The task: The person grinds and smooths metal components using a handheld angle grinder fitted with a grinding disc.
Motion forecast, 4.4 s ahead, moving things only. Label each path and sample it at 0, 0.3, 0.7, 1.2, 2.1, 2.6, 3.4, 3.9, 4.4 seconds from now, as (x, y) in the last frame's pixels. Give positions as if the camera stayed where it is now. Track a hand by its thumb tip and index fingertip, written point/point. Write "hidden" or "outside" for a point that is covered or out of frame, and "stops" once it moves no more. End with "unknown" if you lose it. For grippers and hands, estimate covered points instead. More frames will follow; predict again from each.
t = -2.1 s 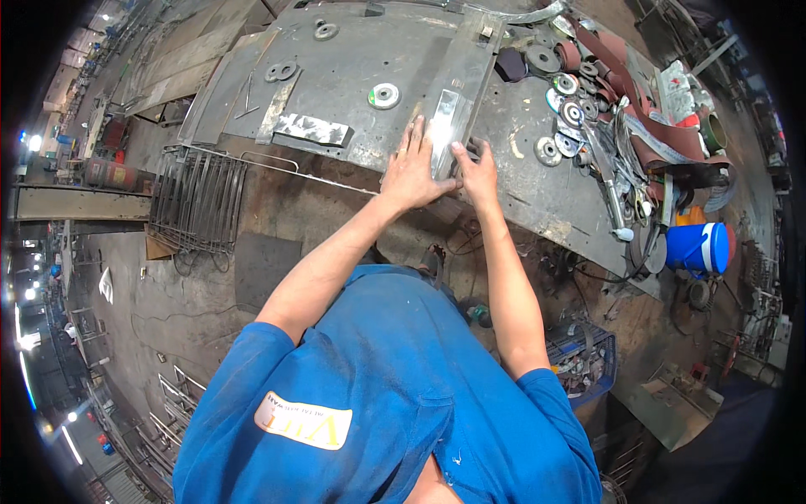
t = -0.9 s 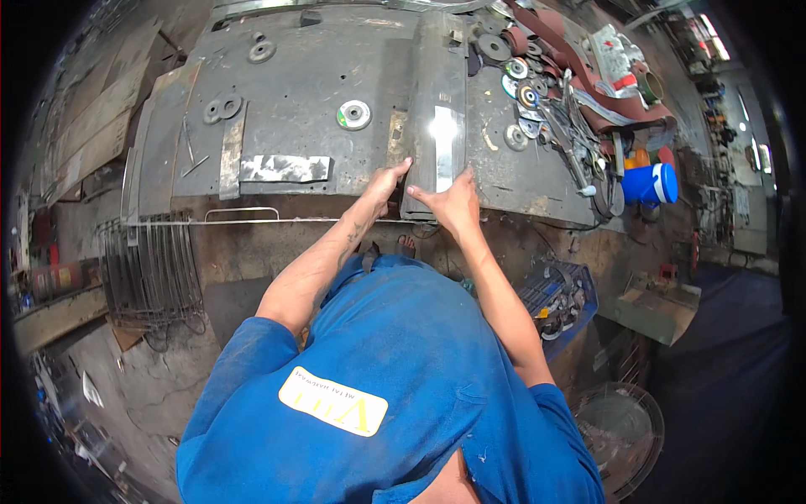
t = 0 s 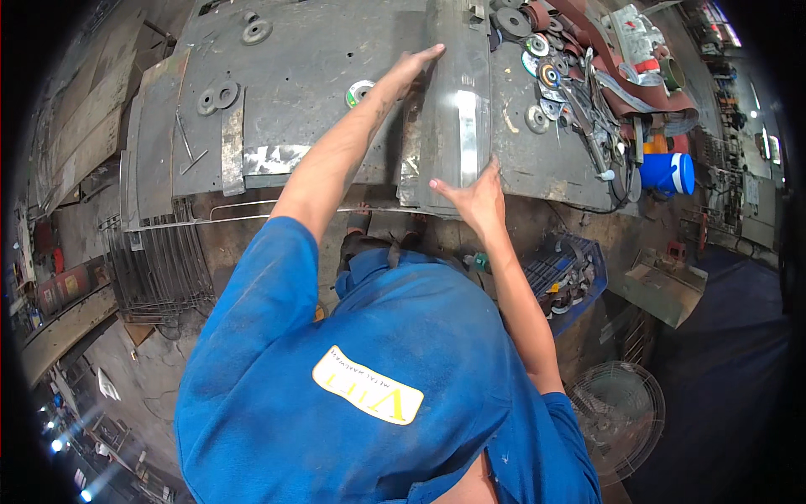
steel frame with shiny flat ends and wire loop: (258, 215) (258, 215) (258, 215) (258, 215) (258, 215) (344, 210) (342, 212) (267, 212) (323, 219)
left hand: (438, 48)/(431, 57) (444, 40)/(440, 54) (443, 43)/(426, 60) (464, 56)/(427, 55) (458, 59)/(417, 49) (456, 54)/(415, 48) (456, 54)/(415, 44) (454, 48)/(423, 54) (200, 217)/(196, 234)
right hand: (436, 186)/(500, 158) (434, 188)/(497, 158) (435, 188)/(490, 159) (443, 191)/(499, 162) (486, 182)/(493, 168) (467, 228)/(486, 209) (483, 225)/(501, 214) (486, 214)/(501, 211) (490, 218)/(502, 212)

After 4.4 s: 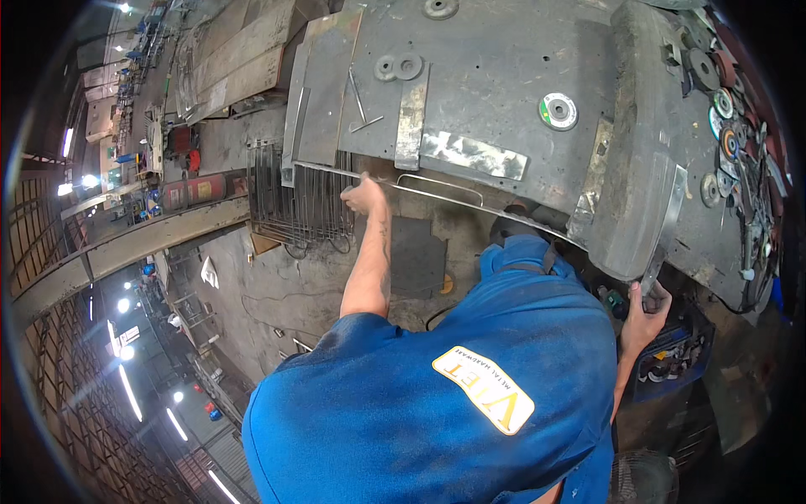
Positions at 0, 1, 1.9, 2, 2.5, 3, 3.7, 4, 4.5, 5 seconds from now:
steel frame with shiny flat ends and wire loop: (485, 210) (460, 213) (455, 208) (456, 208) (457, 206) (458, 205) (466, 205) (461, 204) (466, 205) (481, 211)
left hand: (362, 173)/(354, 187) (325, 180)/(342, 181) (321, 172)/(341, 172) (322, 171)/(343, 171) (324, 166)/(344, 169) (333, 162)/(343, 169) (327, 171)/(347, 169) (333, 174)/(347, 170) (342, 173)/(354, 172) (503, 130)/(495, 113)
right hand: (638, 282)/(650, 280) (626, 284)/(645, 278) (619, 281)/(639, 277) (619, 281)/(639, 277) (615, 280)/(638, 276) (612, 281)/(635, 275) (615, 277)/(637, 268) (616, 279)/(637, 270) (617, 277)/(635, 268) (610, 278)/(633, 272)

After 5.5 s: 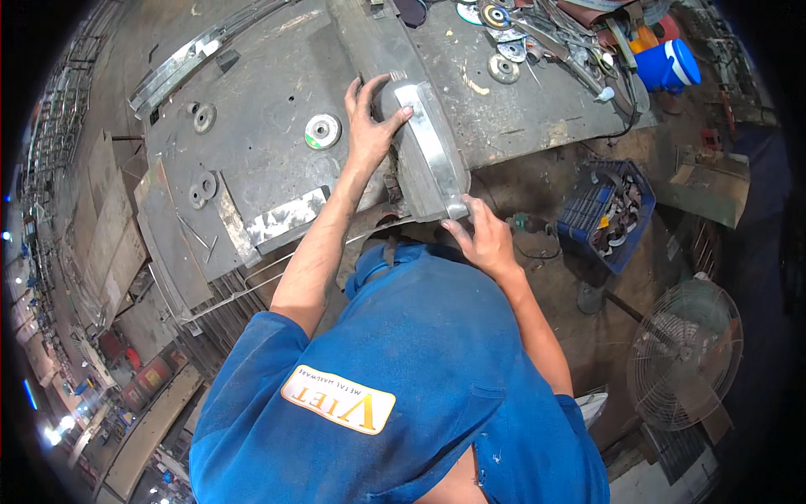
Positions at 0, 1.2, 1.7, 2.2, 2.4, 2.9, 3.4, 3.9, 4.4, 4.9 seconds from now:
steel frame with shiny flat ends and wire loop: (275, 278) (296, 268) (291, 273) stops
teal and silver grinder with grey wheel: (526, 223) (526, 223) (532, 221) (518, 225) (526, 229) (575, 263) (553, 242) (350, 287) (347, 283) (366, 254)
left hand: (416, 112)/(391, 79) (425, 137)/(384, 96) (352, 207)/(345, 202) (474, 312)/(464, 307) (498, 271)/(488, 263) (577, 222)/(571, 228) (549, 211)/(544, 212) (284, 261)/(291, 274) (292, 245)/(294, 258) (238, 250)/(258, 215)
right hand: (448, 222)/(465, 198) (451, 225)/(470, 203) (528, 229)/(538, 218) (510, 241)/(513, 246) (523, 245)/(525, 247) (565, 301)/(564, 297) (583, 278)/(576, 264) (458, 306)/(453, 286) (436, 325)/(438, 309) (510, 291)/(512, 267)

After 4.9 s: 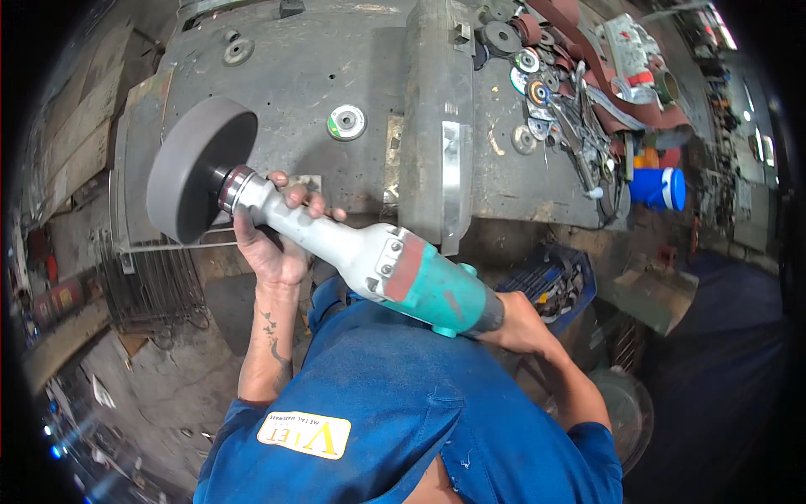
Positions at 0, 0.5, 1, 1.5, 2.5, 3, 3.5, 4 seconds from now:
teal and silver grinder with grey wheel: (371, 258) (554, 244) (557, 191) (554, 213) (551, 241) (551, 215) (554, 189) (553, 201)
left hand: (244, 202)/(279, 175) (487, 248)/(482, 227) (505, 162)/(497, 161) (501, 190)/(495, 193) (502, 233)/(493, 230) (502, 196)/(496, 201) (503, 165)/(492, 171) (502, 176)/(492, 182)
right hand: (475, 333)/(480, 313) (617, 260)/(606, 240) (610, 198)/(596, 189) (605, 206)/(593, 200) (596, 230)/(584, 221) (597, 207)/(583, 202) (602, 193)/(583, 188) (596, 197)/(580, 196)

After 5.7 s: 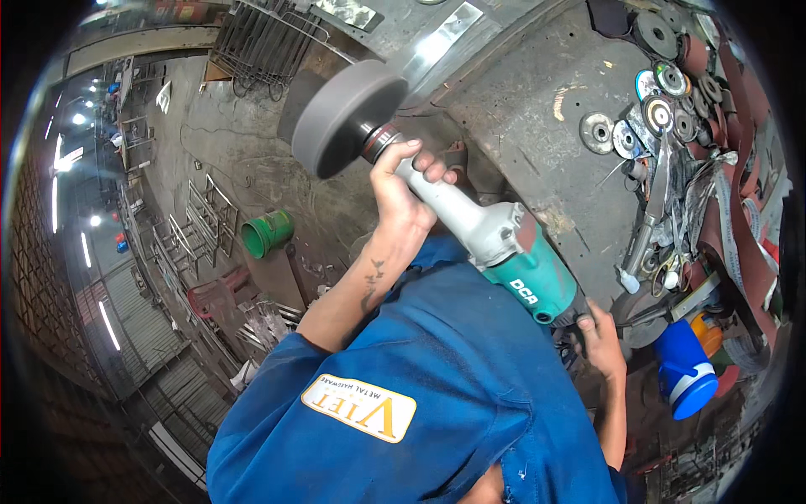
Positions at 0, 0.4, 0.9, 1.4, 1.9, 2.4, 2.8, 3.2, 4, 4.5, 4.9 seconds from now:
teal and silver grinder with grey wheel: (489, 232) (492, 231) (489, 231) (494, 226) (521, 199) (552, 181) (503, 218) (505, 218) (492, 232) (507, 220) (562, 181)
left hand: (418, 134)/(419, 138) (413, 137)/(417, 140) (413, 136)/(416, 138) (417, 133)/(420, 136) (451, 98)/(452, 102) (482, 73)/(477, 81) (433, 123)/(434, 126) (432, 126)/(434, 127) (421, 143)/(421, 145) (435, 128)/(436, 130) (498, 70)/(492, 76)
right hand: (583, 314)/(586, 299) (583, 315)/(588, 300) (580, 315)/(586, 297) (583, 313)/(587, 297) (604, 301)/(609, 284) (620, 290)/(620, 271) (585, 304)/(588, 292) (586, 305)/(591, 289) (571, 312)/(576, 295) (588, 302)/(592, 285) (629, 288)/(622, 269)

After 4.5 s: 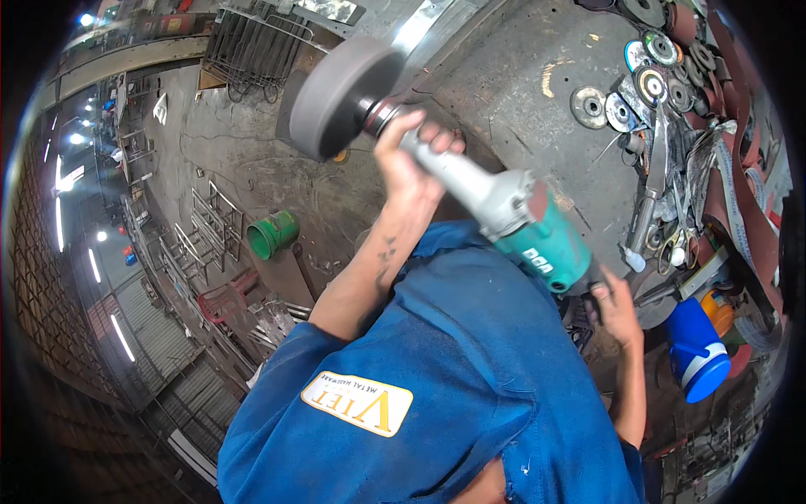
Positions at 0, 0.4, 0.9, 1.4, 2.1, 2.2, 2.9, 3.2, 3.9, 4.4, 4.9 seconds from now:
teal and silver grinder with grey wheel: (500, 202) (553, 157) (511, 190) (481, 214) (484, 209) (513, 185) (526, 175) (520, 181) (500, 199) (554, 151) (557, 145)
left hand: (416, 113)/(419, 115) (474, 49)/(470, 56) (427, 90)/(427, 99) (395, 125)/(400, 128) (402, 116)/(405, 120) (429, 85)/(429, 92) (444, 73)/(442, 80) (442, 85)/(438, 92) (417, 110)/(415, 118) (473, 45)/(467, 56) (479, 41)/(472, 50)
right hand: (592, 282)/(596, 265) (633, 266)/(625, 247) (607, 275)/(608, 265) (579, 294)/(583, 276) (581, 294)/(584, 276) (606, 278)/(609, 267) (615, 267)/(607, 253) (611, 265)/(606, 250) (588, 277)/(586, 264) (639, 247)/(622, 238) (637, 243)/(621, 229)

